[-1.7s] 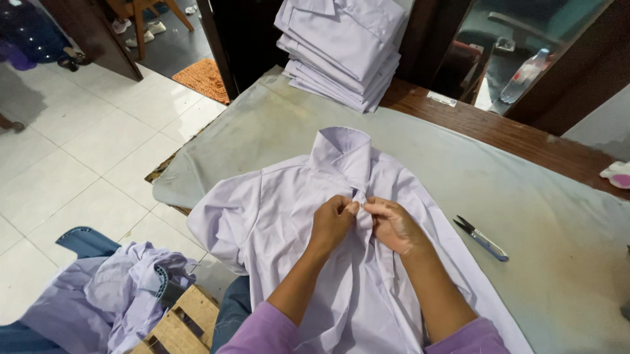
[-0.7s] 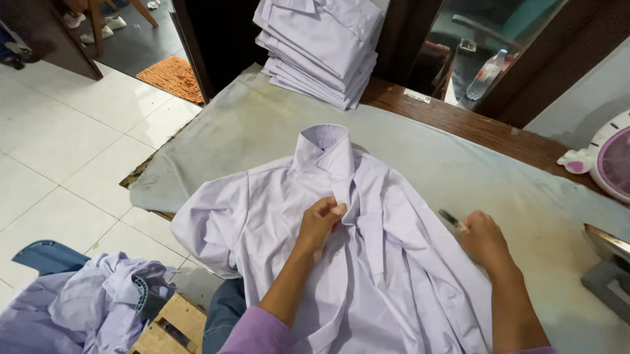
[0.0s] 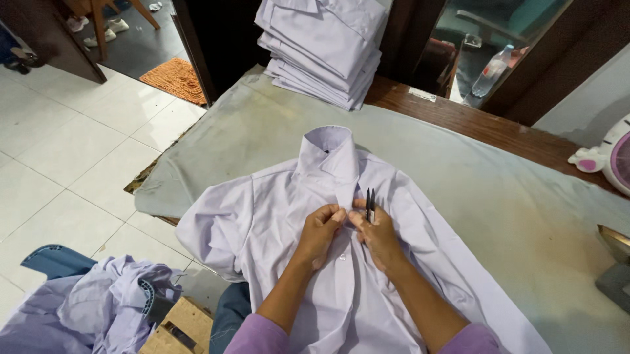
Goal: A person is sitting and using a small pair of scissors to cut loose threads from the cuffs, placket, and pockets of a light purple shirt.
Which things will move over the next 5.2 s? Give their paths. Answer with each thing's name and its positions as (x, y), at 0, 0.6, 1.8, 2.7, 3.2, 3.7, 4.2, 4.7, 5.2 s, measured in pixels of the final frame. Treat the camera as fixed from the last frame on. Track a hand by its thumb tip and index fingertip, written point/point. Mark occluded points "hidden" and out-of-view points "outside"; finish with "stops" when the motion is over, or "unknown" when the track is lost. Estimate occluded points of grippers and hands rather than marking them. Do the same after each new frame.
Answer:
small thread scissors: (370, 209) (370, 207) (360, 231) (364, 240) (356, 203) (370, 205) (337, 157) (356, 159) (349, 257)
left hand: (346, 215)/(349, 217) (349, 215)/(349, 214) (350, 219)/(351, 218) (347, 219)/(349, 214) (330, 224)/(337, 210) (338, 229)/(338, 220) (346, 228)/(343, 222) (330, 219)/(331, 204) (339, 179)/(338, 184)
right hand: (351, 219)/(354, 208) (359, 208)/(356, 215) (357, 226)/(350, 236) (358, 223)/(350, 234) (344, 224)/(360, 207) (364, 209)/(359, 203) (344, 170)/(343, 162) (350, 170)/(357, 161) (360, 272)/(351, 243)

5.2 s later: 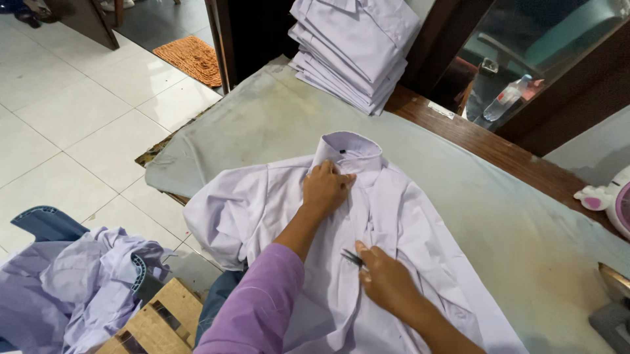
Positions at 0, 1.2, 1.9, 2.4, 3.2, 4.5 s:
light purple long-sleeved shirt: (343, 258) (350, 258) (347, 247) (349, 248) (351, 242) (357, 260)
small thread scissors: (358, 262) (369, 210) (372, 212) (380, 207) (379, 209) (374, 272)
left hand: (355, 182)/(352, 188) (350, 221)/(347, 222) (349, 220)/(352, 222) (352, 221)/(356, 220) (355, 222)/(351, 220) (358, 190)/(359, 177)
right hand: (365, 278)/(358, 248) (356, 225)/(359, 220) (357, 223)/(358, 223) (363, 218)/(362, 220) (360, 225)/(362, 222) (378, 293)/(378, 251)

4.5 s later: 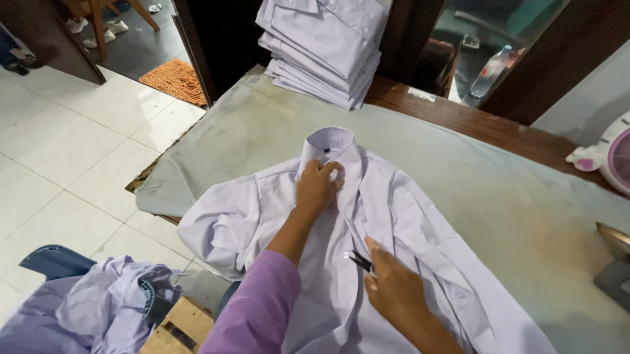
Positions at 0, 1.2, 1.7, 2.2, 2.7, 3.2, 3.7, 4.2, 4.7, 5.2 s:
small thread scissors: (366, 265) (378, 256) (379, 255) (376, 255) (366, 256) (374, 259) (376, 258) (378, 251) (378, 250) (381, 244)
left hand: (342, 186)/(341, 174) (344, 284)/(350, 275) (282, 323)/(286, 312) (310, 294)/(314, 282) (350, 268)/(346, 269) (346, 266)/(350, 269) (348, 261)/(350, 268) (352, 260)/(353, 260) (353, 260)/(348, 262) (354, 262)/(345, 256)
right hand: (373, 285)/(368, 244) (369, 271)/(368, 264) (368, 267)/(369, 266) (367, 262)/(365, 259) (357, 269)/(366, 269) (359, 269)/(362, 264) (358, 267)/(360, 262) (356, 264)/(360, 258) stops

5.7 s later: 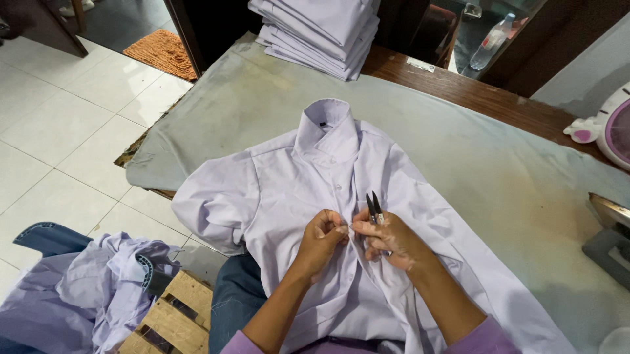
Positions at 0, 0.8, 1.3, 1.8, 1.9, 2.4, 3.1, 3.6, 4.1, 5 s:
light purple long-sleeved shirt: (348, 236) (331, 239) (323, 131) (319, 151) (318, 155) (312, 157) (314, 158) (312, 159) stops
small thread scissors: (377, 214) (475, 170) (521, 38) (476, 210) (511, 207) (372, 297) (337, 306) (344, 312) (318, 286) (341, 278)
left hand: (350, 233)/(343, 227) (183, 194)/(181, 187) (193, 70)/(129, 36) (221, 249)/(229, 268) (224, 250)/(237, 238) (219, 271)/(244, 266) (245, 287)/(255, 283) (280, 308)/(285, 303) (289, 303)/(297, 297) (287, 293)/(289, 304)
right hand: (354, 229)/(356, 226) (453, 189)/(454, 190) (486, 41)/(505, 14) (468, 217)/(467, 218) (491, 215)/(503, 204) (347, 315)/(358, 312) (343, 308)/(325, 298) (355, 320)/(337, 315) (331, 282)/(319, 278) (353, 287)/(338, 269)

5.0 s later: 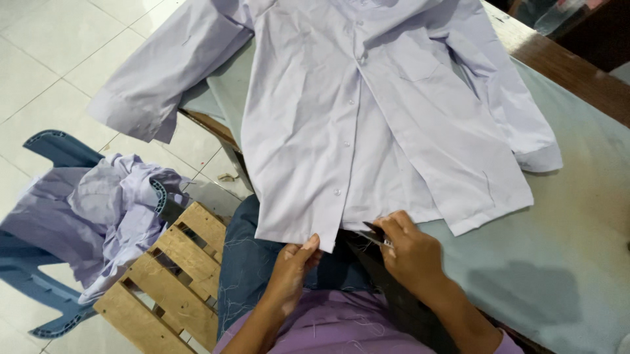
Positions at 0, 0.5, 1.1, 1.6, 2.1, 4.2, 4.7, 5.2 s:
light purple long-sleeved shirt: (364, 106) (368, 100) (350, 109) (348, 109) (359, 105) (354, 122) (378, 117) (381, 118)
small thread scissors: (378, 237) (526, 254) (505, 264) (476, 239) (430, 267) (599, 239) (591, 244) outside
left hand: (317, 243)/(317, 254) (275, 227)/(279, 214) (221, 227)/(196, 231) (257, 227)/(238, 208) (252, 187)/(205, 173) (256, 246)/(251, 227) (518, 232)/(513, 196) (469, 232)/(472, 237)
right hand: (388, 248)/(377, 227) (520, 242)/(509, 240) (477, 257)/(480, 233) (462, 238)/(463, 237) (424, 281)/(421, 246) (552, 238)/(550, 242) (549, 245)/(539, 251) outside

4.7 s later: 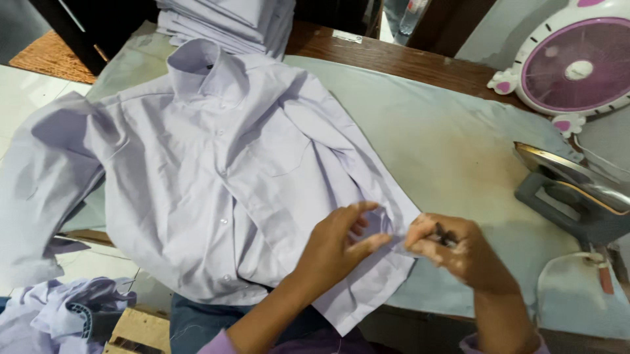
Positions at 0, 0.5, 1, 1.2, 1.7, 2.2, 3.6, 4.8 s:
light purple long-sleeved shirt: (236, 187) (249, 180) (253, 181) (250, 182) (250, 184) (255, 176) stops
small thread scissors: (444, 236) (449, 349) (453, 320) (492, 325) (456, 225) (483, 225) (419, 237) (438, 255)
left hand: (389, 247)/(379, 213) (367, 252)/(371, 256) (347, 265)/(353, 268) (346, 266)/(353, 269) (377, 265)/(390, 251) (401, 292)/(394, 280) (350, 213)/(355, 208) (406, 232)/(409, 240)
right hand: (416, 249)/(412, 256) outside (434, 321)/(440, 333) (466, 332)/(461, 335) (443, 223)/(440, 225) (467, 229)/(462, 227) (399, 243)/(399, 242) (415, 253)/(416, 255)

